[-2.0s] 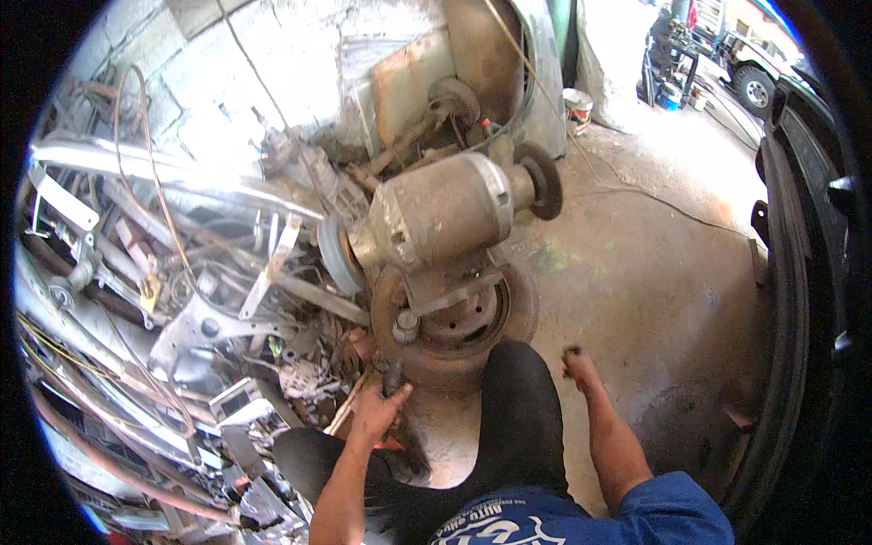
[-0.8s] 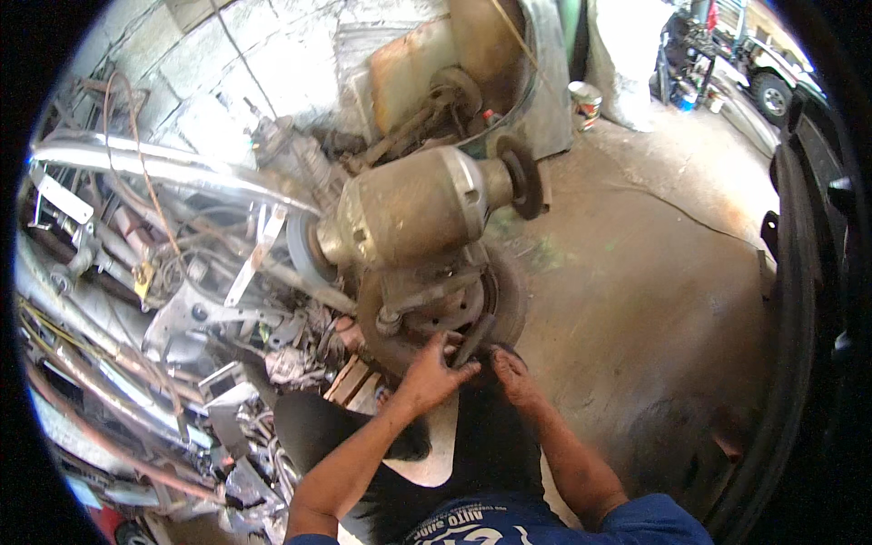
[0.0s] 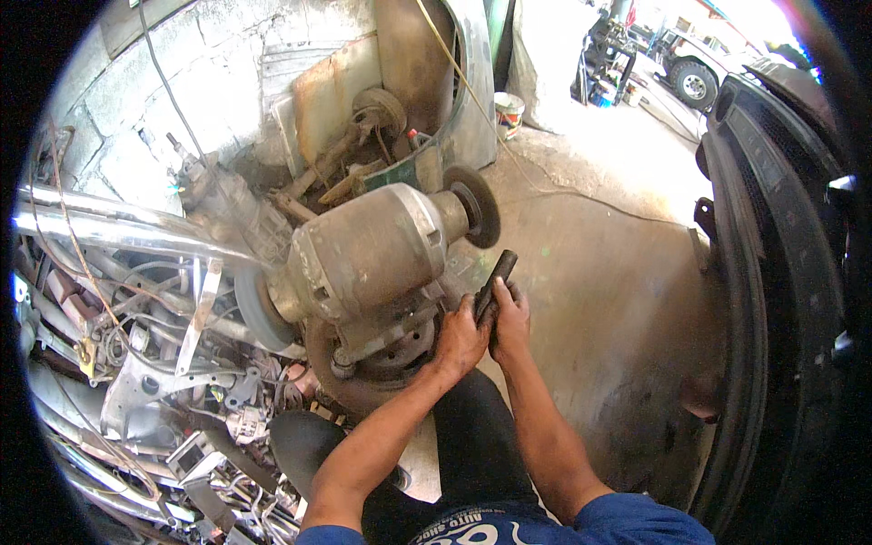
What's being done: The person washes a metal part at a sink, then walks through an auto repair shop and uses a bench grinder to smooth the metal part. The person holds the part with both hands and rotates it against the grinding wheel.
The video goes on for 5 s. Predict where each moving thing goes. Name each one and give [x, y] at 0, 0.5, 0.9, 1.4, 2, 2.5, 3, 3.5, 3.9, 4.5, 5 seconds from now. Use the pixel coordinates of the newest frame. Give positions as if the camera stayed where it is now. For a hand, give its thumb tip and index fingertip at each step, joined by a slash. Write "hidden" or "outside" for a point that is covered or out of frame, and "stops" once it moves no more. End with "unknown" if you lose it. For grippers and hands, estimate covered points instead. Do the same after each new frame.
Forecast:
dark cylindrical metal shaft: [493, 283] [495, 273] [499, 264] [494, 277] [494, 273] [495, 266] [504, 253] [498, 267] [494, 272] [495, 266] [488, 279]
left hand: [492, 308]/[475, 299] [493, 289]/[488, 285] [497, 279]/[496, 281] [494, 292]/[490, 296] [497, 295]/[480, 285] [496, 286]/[490, 286] [505, 272]/[505, 284] [501, 291]/[495, 293] [493, 297]/[493, 303] [483, 285]/[484, 302] [484, 305]/[484, 318]
right hand: [497, 281]/[486, 284] [499, 272]/[485, 273] [503, 264]/[491, 265] [499, 276]/[486, 277] [503, 271]/[477, 269] [504, 268]/[487, 264] [515, 261]/[503, 261] [507, 276]/[495, 273] [502, 281]/[492, 278] [498, 265]/[492, 265] [487, 275]/[485, 276]

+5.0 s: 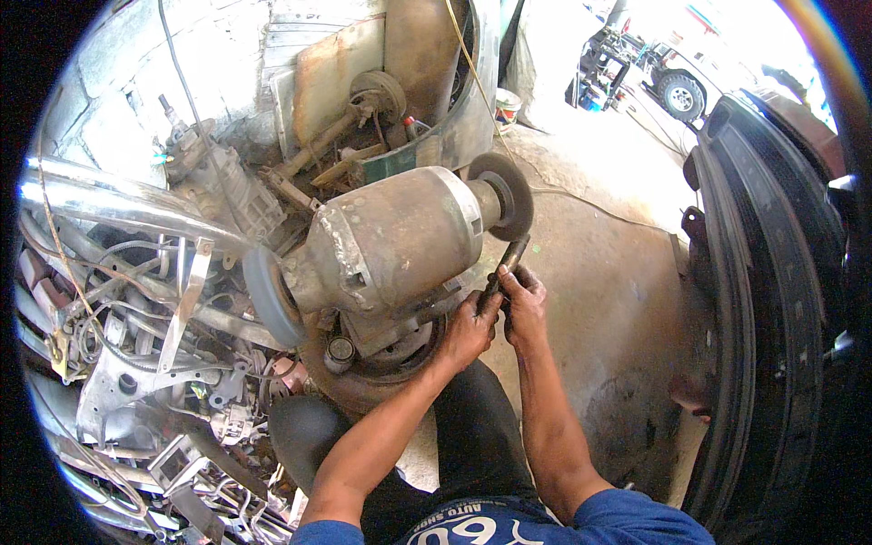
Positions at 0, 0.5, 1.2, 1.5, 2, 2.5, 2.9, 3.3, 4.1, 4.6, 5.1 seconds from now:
left hand: [499, 298]/[496, 311] [502, 311]/[496, 314] [487, 292]/[504, 303] [487, 298]/[505, 302] [494, 309]/[506, 326] [507, 310]/[506, 325] [509, 291]/[504, 306] [490, 279]/[504, 284] [495, 285]/[507, 306] [495, 291]/[506, 307] [496, 281]/[507, 295]
right hand: [504, 268]/[499, 269] [503, 277]/[500, 275] [513, 266]/[499, 269] [511, 271]/[498, 273] [511, 279]/[496, 278] [521, 276]/[498, 274] [515, 260]/[503, 259] [521, 261]/[502, 259] [507, 261]/[509, 267] [496, 267]/[510, 272] [498, 256]/[521, 265]

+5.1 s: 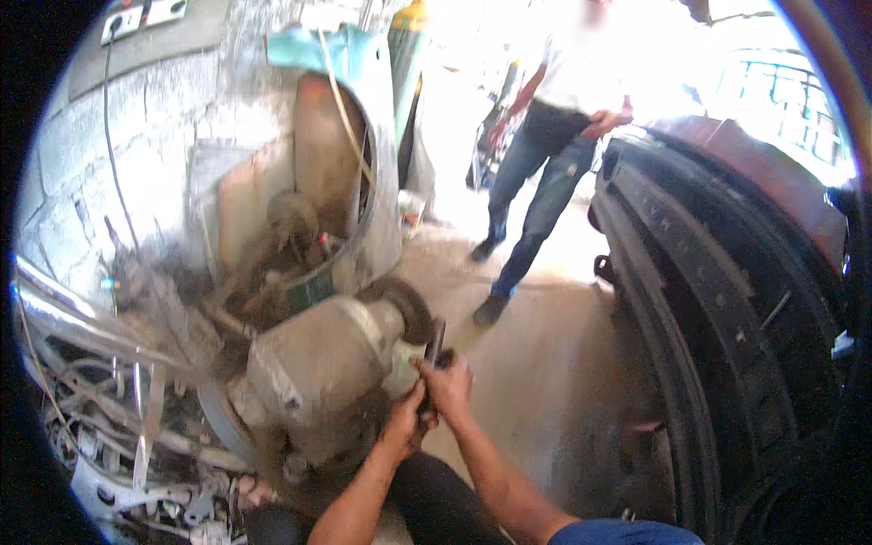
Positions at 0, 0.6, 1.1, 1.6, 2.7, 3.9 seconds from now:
left hand: [419, 381]/[432, 391] [430, 392]/[436, 405] [435, 409]/[444, 422] [425, 383]/[435, 392] [422, 383]/[435, 388] [434, 388]/[448, 403]
right hand: [415, 359]/[439, 362] [420, 367]/[430, 368] [425, 386]/[437, 382] [429, 359]/[427, 361] [435, 362]/[427, 368] [448, 365]/[431, 367]

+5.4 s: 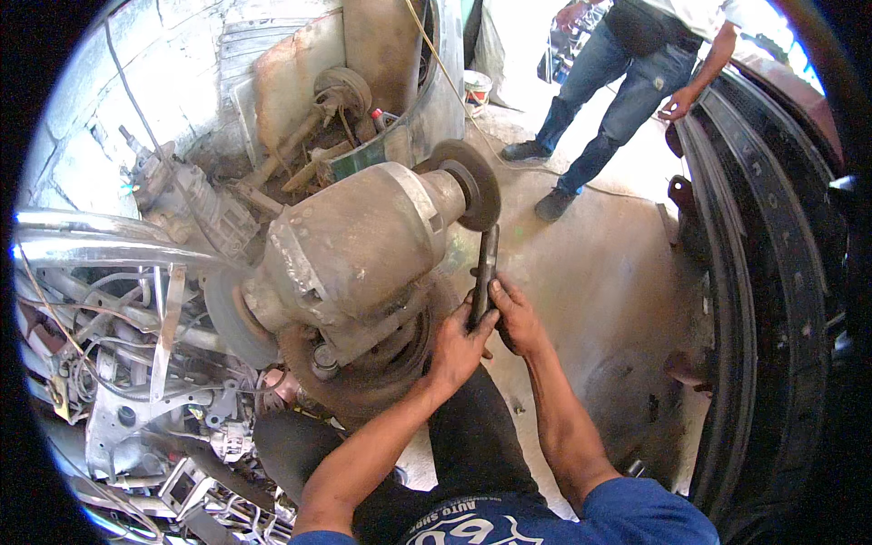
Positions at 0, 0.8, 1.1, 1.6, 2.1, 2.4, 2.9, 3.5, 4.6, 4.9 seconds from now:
dark cylindrical metal shaft: [484, 275] [479, 325] [479, 265] [489, 229] [477, 279] [487, 244] [484, 296] [491, 238] [489, 235] [490, 229]
left hand: [498, 315]/[491, 307] [480, 315]/[466, 297] [480, 310]/[454, 297] [493, 264]/[471, 261] [484, 320]/[462, 305] [493, 284]/[471, 274] [488, 352]/[460, 325] [494, 288]/[469, 269] [489, 275]/[473, 256] [489, 267]/[475, 252]
right hand: [492, 284]/[477, 278] [485, 348]/[464, 338] [493, 276]/[465, 275] [501, 229]/[479, 239] [483, 283]/[468, 291] [496, 248]/[477, 262] [495, 301]/[467, 308] [506, 240]/[474, 248] [495, 241]/[483, 247] [494, 235]/[484, 240]

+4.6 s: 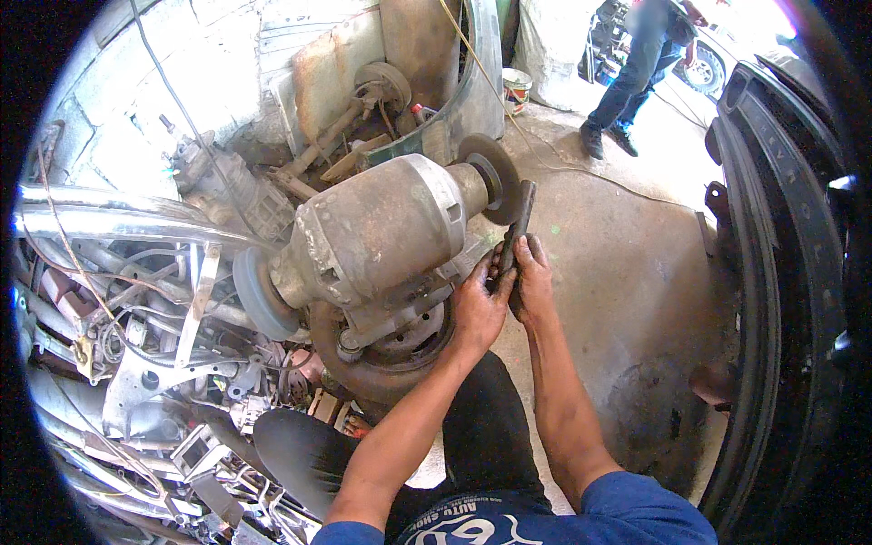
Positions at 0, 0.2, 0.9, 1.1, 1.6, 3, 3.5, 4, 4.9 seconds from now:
dark cylindrical metal shaft: [515, 230] [517, 224] [518, 227] [518, 233] [512, 267] [510, 266] [513, 265] [508, 281] [507, 269]
left hand: [513, 270]/[499, 251] [514, 262]/[501, 246] [513, 266]/[501, 250] [516, 278]/[502, 257] [518, 321]/[491, 298] [501, 309]/[488, 291] [510, 314]/[491, 292] [518, 337]/[490, 315] [510, 318]/[486, 300]
right hand: [521, 236]/[509, 242] [521, 230]/[510, 235] [520, 233]/[511, 239] [524, 245]/[513, 246] [527, 279]/[498, 271] [501, 277]/[511, 267] [509, 279]/[511, 274] [521, 294]/[498, 286] [513, 277]/[499, 271]

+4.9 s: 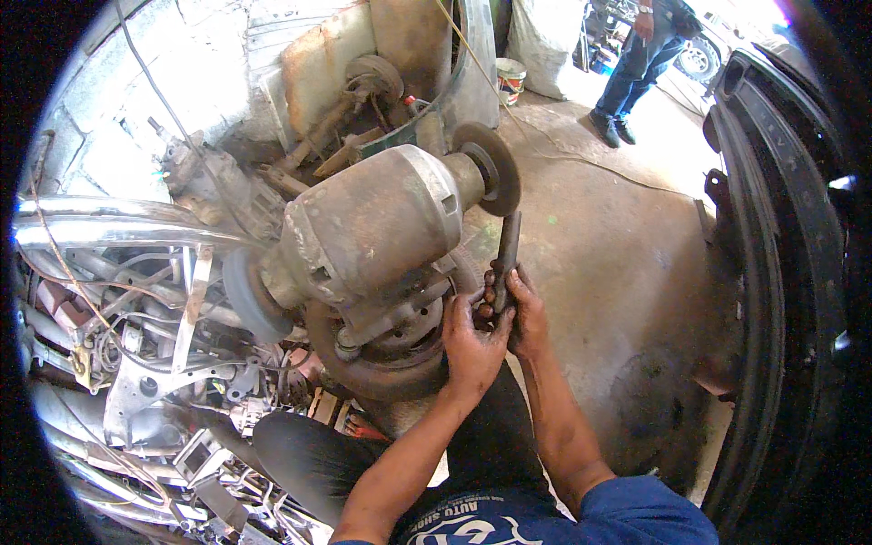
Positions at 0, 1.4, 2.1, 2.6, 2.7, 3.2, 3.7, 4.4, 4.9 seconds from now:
dark cylindrical metal shaft: [505, 262] [501, 261] [512, 236] [511, 235] [509, 243] [498, 279] [509, 233] [503, 258] [487, 276]
left hand: [509, 312]/[485, 295] [497, 314]/[483, 290] [509, 272]/[500, 259] [508, 268]/[499, 256] [507, 278]/[498, 264] [503, 322]/[484, 300] [512, 267]/[495, 254] [505, 290]/[490, 278] [498, 322]/[479, 302]
right hand: [512, 270]/[497, 264] [501, 279]/[507, 260] [502, 254]/[516, 229] [500, 248]/[514, 227] [499, 259]/[513, 236] [504, 294]/[496, 272] [512, 244]/[504, 228] [502, 264]/[501, 247] [495, 291]/[490, 269]

